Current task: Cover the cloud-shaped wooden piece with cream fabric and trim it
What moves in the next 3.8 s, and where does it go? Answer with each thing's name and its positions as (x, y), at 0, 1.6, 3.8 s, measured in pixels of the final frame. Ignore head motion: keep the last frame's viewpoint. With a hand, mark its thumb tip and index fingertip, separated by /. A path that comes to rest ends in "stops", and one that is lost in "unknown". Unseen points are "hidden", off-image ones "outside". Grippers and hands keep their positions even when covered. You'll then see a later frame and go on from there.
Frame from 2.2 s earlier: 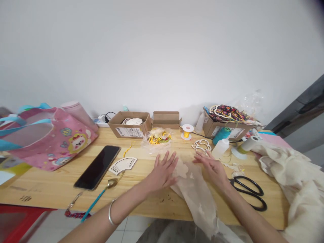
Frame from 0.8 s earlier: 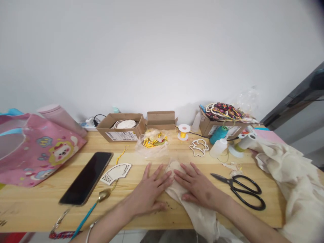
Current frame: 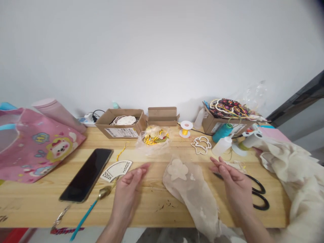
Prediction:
white glue bottle with yellow label: (222, 146) (228, 144) (224, 144)
left hand: (142, 169)/(145, 168) (167, 168)/(165, 173) (180, 162)/(184, 171)
right hand: (218, 166)/(212, 161) (225, 143)/(240, 138) (191, 205)/(176, 172)

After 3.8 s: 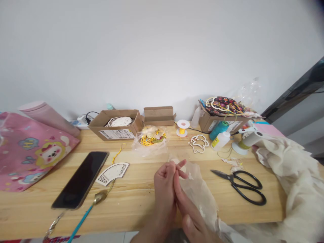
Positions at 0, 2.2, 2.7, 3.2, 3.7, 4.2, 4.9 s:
sheer cream fabric: (200, 192) (200, 192) (200, 192) (200, 192) (196, 213) (196, 211) (195, 209)
left hand: (176, 162)/(181, 171) (155, 170)/(175, 165) (113, 171)/(109, 152) (110, 223)/(111, 198) (180, 197)/(176, 174) (183, 202)/(177, 174) (180, 205)/(176, 176)
right hand: (188, 206)/(173, 173) (164, 239)/(153, 198) (306, 133)/(234, 115) (248, 211)/(241, 189) (184, 185)/(178, 172) (178, 180)/(175, 168) (184, 186)/(178, 171)

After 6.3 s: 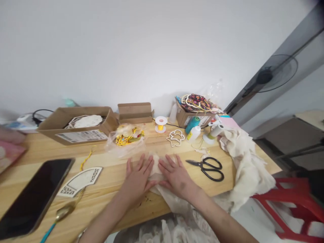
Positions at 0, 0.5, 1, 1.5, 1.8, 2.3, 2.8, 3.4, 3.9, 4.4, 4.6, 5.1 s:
sheer cream fabric: (170, 197) (173, 197) (174, 187) (172, 199) (173, 202) (175, 200) (174, 196) (176, 191) (179, 194) (176, 182) stops
left hand: (157, 178)/(157, 160) (158, 181)/(157, 161) (159, 183)/(157, 161) (150, 190)/(155, 167) (152, 198)/(155, 175) (153, 199)/(157, 175) (152, 200)/(156, 175) (153, 193)/(156, 169) (152, 190)/(157, 168) (112, 179)/(112, 169) (103, 189)/(99, 189) (124, 179)/(125, 184)
right hand: (160, 182)/(158, 166) (159, 176)/(155, 163) (169, 159)/(165, 156) (161, 185)/(158, 171) (160, 187)/(157, 170) (169, 186)/(161, 174) (171, 184)/(163, 172) (171, 174)/(166, 164) (166, 174)/(162, 157) (197, 151)/(196, 148) (205, 166)/(205, 167) (204, 166)/(206, 185)

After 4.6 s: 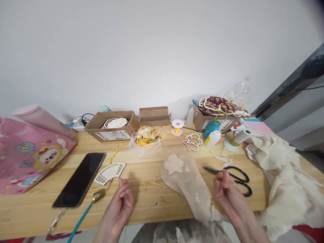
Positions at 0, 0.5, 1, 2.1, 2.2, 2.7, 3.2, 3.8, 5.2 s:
sheer cream fabric: (190, 186) (190, 186) (190, 189) (191, 187) (194, 187) (197, 180) (198, 184) (197, 188) (192, 168)
cloud-shaped wooden piece: (174, 164) (174, 164) (175, 164) (175, 165) (179, 165) (187, 161) (189, 163) (191, 167) (190, 164)
black scissors: (232, 178) (232, 178) (232, 178) (227, 176) (226, 176) (245, 180) (239, 180) (223, 174) (211, 179)
left hand: (124, 183)/(121, 181) (142, 176)/(142, 181) (170, 172)/(165, 157) (178, 168)/(178, 165) (182, 166)/(182, 166) (188, 161)/(186, 162) (194, 165)/(190, 167) (196, 170)/(193, 172) (187, 166)/(190, 164)
right hand: (223, 173)/(224, 174) (222, 173)/(225, 196) (191, 163)/(188, 159) (230, 179)/(228, 176) (239, 183)/(231, 175) (247, 190)/(242, 167) (251, 196)/(220, 171) (210, 178)/(204, 170) (205, 176)/(202, 168)

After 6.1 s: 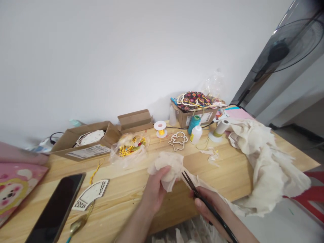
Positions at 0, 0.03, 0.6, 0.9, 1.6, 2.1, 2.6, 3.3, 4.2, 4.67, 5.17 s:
sheer cream fabric: (172, 169) (172, 168) (169, 168) (169, 167) (172, 169) (172, 168) (171, 169) (170, 171) (170, 174) (169, 181) (166, 181)
cloud-shaped wooden piece: (167, 166) (167, 166) (163, 166) (163, 164) (165, 168) (165, 167) (164, 168) (164, 170) (167, 172) (167, 177) (164, 178)
black scissors: (200, 198) (200, 198) (195, 193) (192, 193) (195, 189) (196, 188) (199, 186) (198, 187) (201, 187) (200, 195) (206, 192)
left hand: (170, 166)/(168, 160) (170, 166)/(168, 161) (164, 166)/(161, 161) (163, 164)/(159, 156) (169, 165)/(168, 157) (168, 165)/(168, 157) (166, 166)/(166, 156) (166, 166)/(168, 159) (165, 166)/(167, 160) (167, 168)/(168, 163) (166, 172)/(165, 162)
right hand: (194, 195)/(190, 199) (193, 194)/(190, 199) (182, 188)/(181, 184) (182, 193)/(183, 183) (185, 187)/(184, 176) (185, 188)/(187, 183) (188, 187)/(192, 186) (187, 191)/(189, 184) (191, 191)/(193, 188) (191, 196)/(189, 192) (198, 196)/(195, 196)

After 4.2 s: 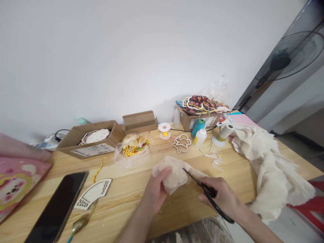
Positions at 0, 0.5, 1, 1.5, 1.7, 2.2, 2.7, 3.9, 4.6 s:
sheer cream fabric: (175, 175) (174, 182) (172, 183) (172, 182) (177, 187) (175, 188) (174, 187) (186, 185) (173, 166)
cloud-shaped wooden piece: (172, 173) (173, 179) (170, 179) (170, 178) (175, 183) (174, 185) (172, 184) (174, 169) (155, 142)
black scissors: (207, 191) (206, 198) (213, 196) (203, 204) (203, 202) (198, 201) (204, 200) (197, 160) (191, 147)
left hand: (171, 167)/(172, 162) (173, 170)/(173, 165) (172, 174)/(170, 164) (172, 171)/(170, 164) (177, 174)/(174, 164) (175, 175)/(174, 168) (175, 178)/(174, 168) (165, 171)/(162, 164) (161, 145)/(159, 139)
right hand: (196, 194)/(198, 192) (197, 199)/(194, 196) (205, 199)/(201, 199) (203, 210)/(195, 202) (198, 205)/(193, 204) (196, 200)/(188, 205) (198, 198)/(201, 206) (183, 163)/(186, 156) (184, 147)/(184, 140)

